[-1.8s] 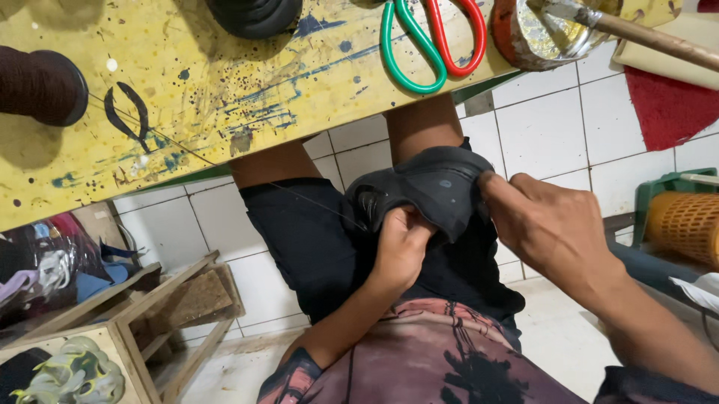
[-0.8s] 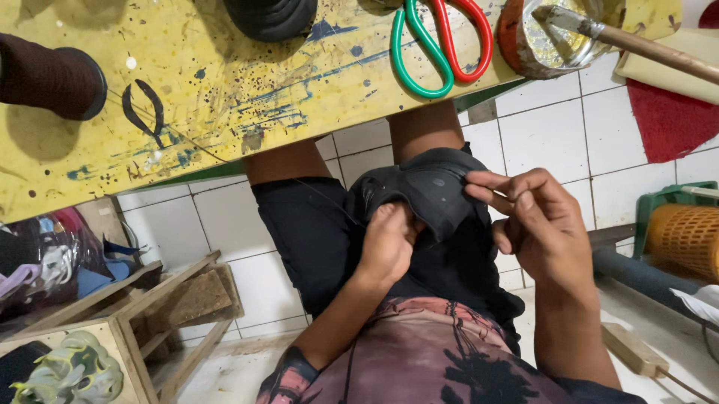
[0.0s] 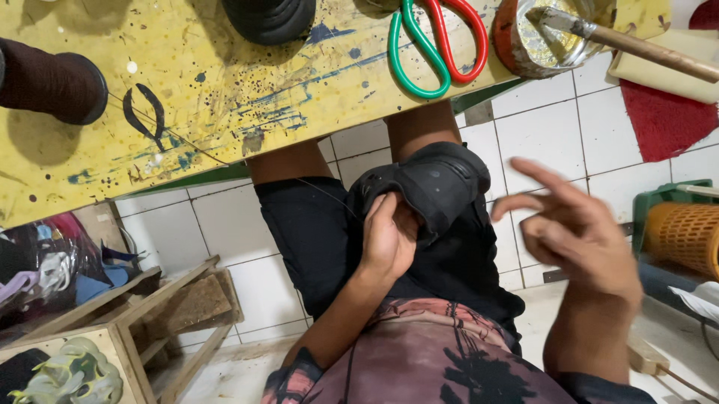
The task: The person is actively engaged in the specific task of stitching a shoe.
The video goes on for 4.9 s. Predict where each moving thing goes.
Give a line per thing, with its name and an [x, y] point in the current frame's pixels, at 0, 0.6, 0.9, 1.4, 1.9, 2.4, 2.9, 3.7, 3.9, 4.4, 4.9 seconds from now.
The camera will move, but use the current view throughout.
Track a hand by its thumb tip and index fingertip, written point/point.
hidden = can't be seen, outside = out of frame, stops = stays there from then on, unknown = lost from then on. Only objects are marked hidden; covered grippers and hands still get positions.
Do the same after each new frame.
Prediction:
black shoe: [427, 187] [422, 187] [423, 187] [427, 199] [430, 188] [419, 193] [431, 184] [434, 177] [433, 180] [421, 200] [421, 205]
stitching awl: [553, 241] [541, 223] [537, 217] [533, 210] [526, 207] [522, 218] [518, 234] [539, 200] [544, 192] [557, 171] [492, 218]
left hand: [395, 191]/[406, 184] [422, 208]/[429, 215] [423, 204]/[433, 214] [384, 207]/[392, 218] [405, 203]/[422, 180] [287, 249]/[313, 282] [430, 196]/[443, 180] [434, 188]/[444, 180] [429, 187]/[440, 182] [410, 223]/[401, 196] [416, 224]/[425, 211]
right hand: [533, 228]/[512, 163] [487, 175]/[471, 168] [484, 173]/[472, 171] [506, 221]/[521, 225] [508, 185]/[506, 164] [442, 218]/[447, 161] [467, 249]/[472, 225] [460, 193]/[492, 208] [459, 190]/[488, 205] [561, 152]/[552, 129] [484, 218]/[476, 210]

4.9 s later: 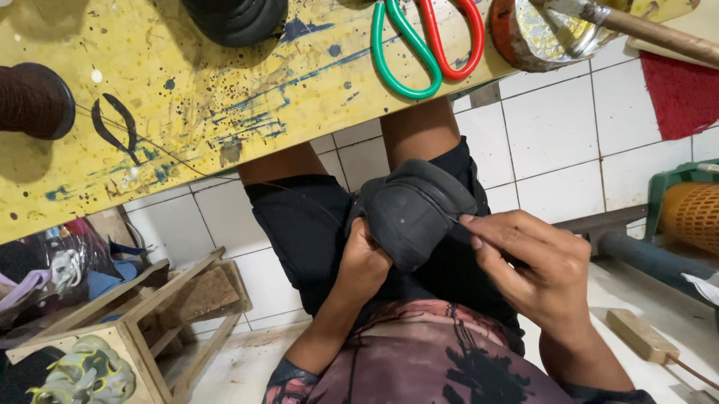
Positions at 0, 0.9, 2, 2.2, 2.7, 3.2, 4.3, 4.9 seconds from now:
black shoe: [413, 212] [430, 202] [425, 202] [424, 199] [424, 198] [426, 201] [430, 192] [428, 188]
stitching awl: [485, 237] [519, 225] [487, 198] [490, 201] [498, 208] [499, 206] hidden hidden
brown thread: [294, 193] [298, 204] [293, 203] [293, 210] [301, 211] [302, 216] [298, 200] [294, 199]
left hand: [409, 233]/[418, 219] [428, 227]/[438, 203] [428, 224]/[436, 209] [411, 212]/[406, 210] [440, 214]/[427, 209] [401, 217]/[404, 209] [439, 205]/[446, 190] [428, 201]/[441, 193]
right hand: [476, 236]/[468, 228] [504, 225]/[493, 211] [491, 206]/[491, 188] [509, 210]/[502, 208] [490, 214]/[501, 210] [492, 216]/[492, 207] [492, 185]/[499, 198] [522, 211]/[516, 213]

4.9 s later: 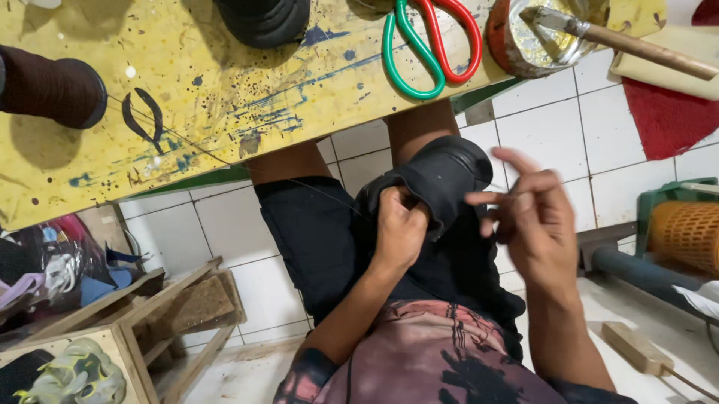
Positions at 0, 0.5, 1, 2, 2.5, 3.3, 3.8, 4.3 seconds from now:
stitching awl: hidden [550, 241] [503, 197] [512, 199] [517, 200] [520, 223] hidden hidden
brown thread: [309, 187] [312, 183] [313, 186] [312, 184] [317, 176] [318, 171] [318, 172] [317, 178]
left hand: [433, 195]/[445, 188] [423, 178]/[439, 186] [424, 196]/[426, 216] [424, 197]/[430, 218] [412, 199]/[432, 195] [435, 191]/[443, 171] stops
right hand: [521, 195]/[516, 199] [504, 247]/[526, 147] [487, 169]/[475, 166] [525, 256]/[534, 256] [470, 222]/[498, 135] [470, 231]/[479, 217] [459, 218]/[461, 182] [445, 198]/[494, 211]

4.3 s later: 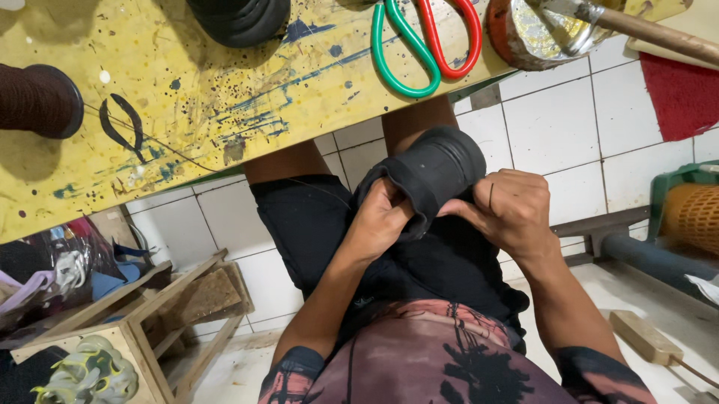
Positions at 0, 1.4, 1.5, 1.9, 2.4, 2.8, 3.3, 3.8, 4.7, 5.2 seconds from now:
stitching awl: hidden [488, 195] [487, 193] [490, 197] [492, 199] [499, 196] [487, 184] [486, 181] [471, 186] hidden
brown thread: [306, 184] [304, 169] [304, 168] [306, 168] [304, 172] [301, 176] [298, 180] [300, 183] [299, 181] [299, 191]
left hand: [429, 191]/[440, 176] [420, 188]/[423, 168] [420, 187]/[422, 167] [418, 189]/[421, 169] [419, 189]/[422, 169] [425, 188]/[428, 168] [427, 187]/[431, 168] [433, 197]/[436, 186] [420, 190]/[419, 172] [429, 197]/[438, 190]
right hand: [440, 202]/[493, 216] [487, 195]/[465, 177] [474, 192]/[462, 175] [477, 191]/[464, 179] [479, 188]/[464, 176] [487, 195]/[474, 179] [474, 189]/[454, 153] [476, 184]/[479, 157] [478, 194]/[480, 190] [483, 196]/[487, 182]

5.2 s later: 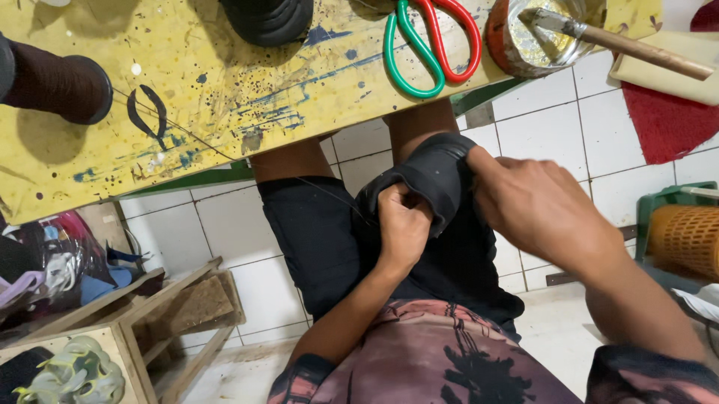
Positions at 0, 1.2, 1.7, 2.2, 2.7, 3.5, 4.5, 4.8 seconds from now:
black shoe: [427, 180] [425, 174] [431, 176] [432, 178] [437, 176] [437, 199] [418, 188] [411, 190]
brown thread: [309, 185] [312, 176] [310, 174] [309, 174] [316, 176] [310, 199] [290, 180] [301, 178]
left hand: [432, 195]/[440, 188] [420, 171]/[434, 172] [426, 169]/[441, 184] [406, 175]/[417, 181] [414, 184]/[422, 187] [409, 195]/[409, 200] [403, 209]/[401, 224] [339, 242]/[344, 234]
right hand: [483, 189]/[487, 176] [508, 173]/[494, 182] [517, 181]/[509, 186] [509, 185]/[505, 198] [493, 170]/[491, 159] [494, 184]/[489, 206] [429, 209]/[432, 139] [432, 199]/[439, 138]

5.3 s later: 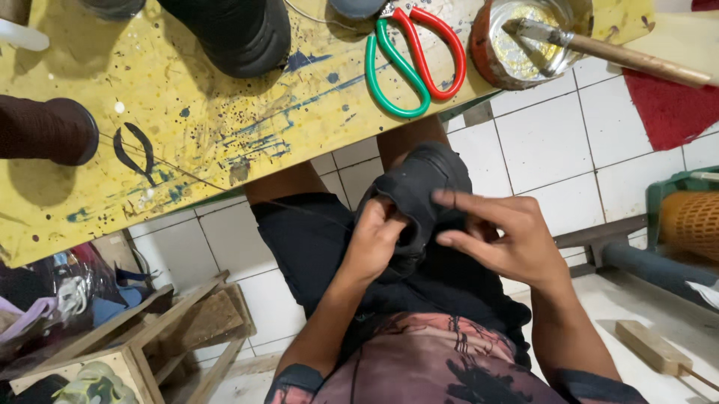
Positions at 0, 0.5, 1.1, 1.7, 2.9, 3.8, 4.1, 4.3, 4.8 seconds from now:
stitching awl: [492, 230] [472, 207] [465, 209] [517, 193] [480, 203] [453, 180] [458, 182] hidden hidden
brown thread: [298, 209] [301, 209] [299, 210] [295, 202] [300, 203] [285, 202] [281, 197] [277, 201] [265, 203]
left hand: [414, 201]/[422, 182] [416, 196]/[425, 183] [410, 194]/[425, 184] [404, 192]/[416, 184] [410, 209]/[415, 193] [420, 202]/[430, 187] [410, 202]/[419, 191] [409, 220]/[413, 210] [381, 212]/[387, 217]
right hand: [440, 237]/[437, 200] [427, 217]/[462, 200] [427, 216]/[451, 194] [480, 188]/[487, 169] [460, 193]/[447, 185] [444, 189]/[434, 163] [444, 190]/[445, 159] [462, 189]/[460, 186] [469, 196]/[451, 187]

